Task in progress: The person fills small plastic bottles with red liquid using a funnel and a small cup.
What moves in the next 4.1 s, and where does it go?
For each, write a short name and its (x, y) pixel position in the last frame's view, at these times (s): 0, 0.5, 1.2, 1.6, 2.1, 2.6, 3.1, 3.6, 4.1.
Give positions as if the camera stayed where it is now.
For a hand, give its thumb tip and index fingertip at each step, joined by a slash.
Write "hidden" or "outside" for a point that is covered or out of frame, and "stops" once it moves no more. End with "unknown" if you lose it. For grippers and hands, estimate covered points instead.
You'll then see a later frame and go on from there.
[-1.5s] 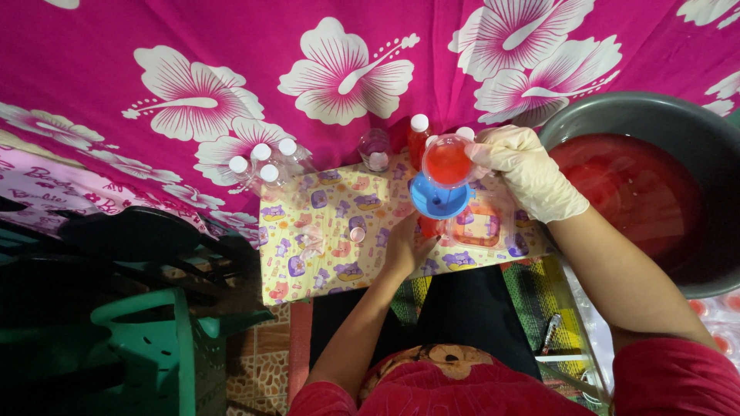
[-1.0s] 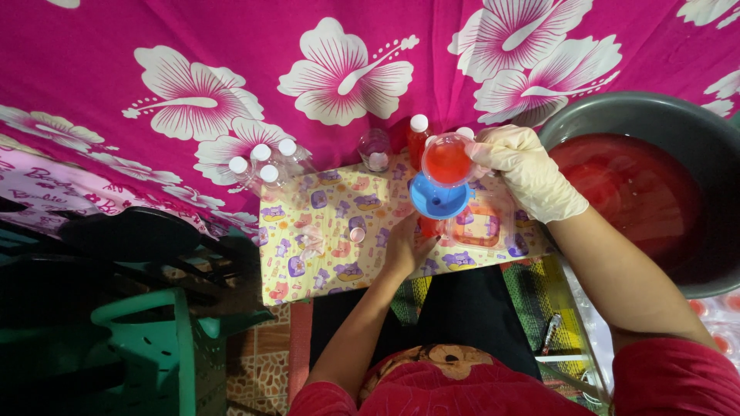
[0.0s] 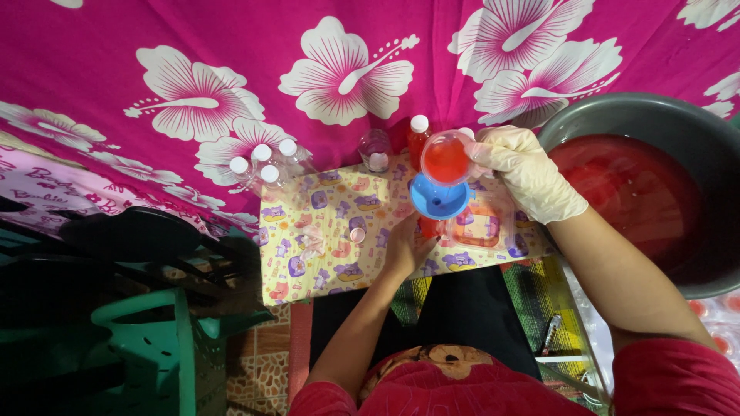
right hand: (457, 150)/(475, 177) (456, 149)/(472, 177) (458, 150)/(472, 176) (458, 149)/(474, 176) (459, 149)/(476, 175) (458, 148)/(473, 173) (463, 140)/(481, 163) (462, 139)/(476, 162) (455, 148)/(473, 175)

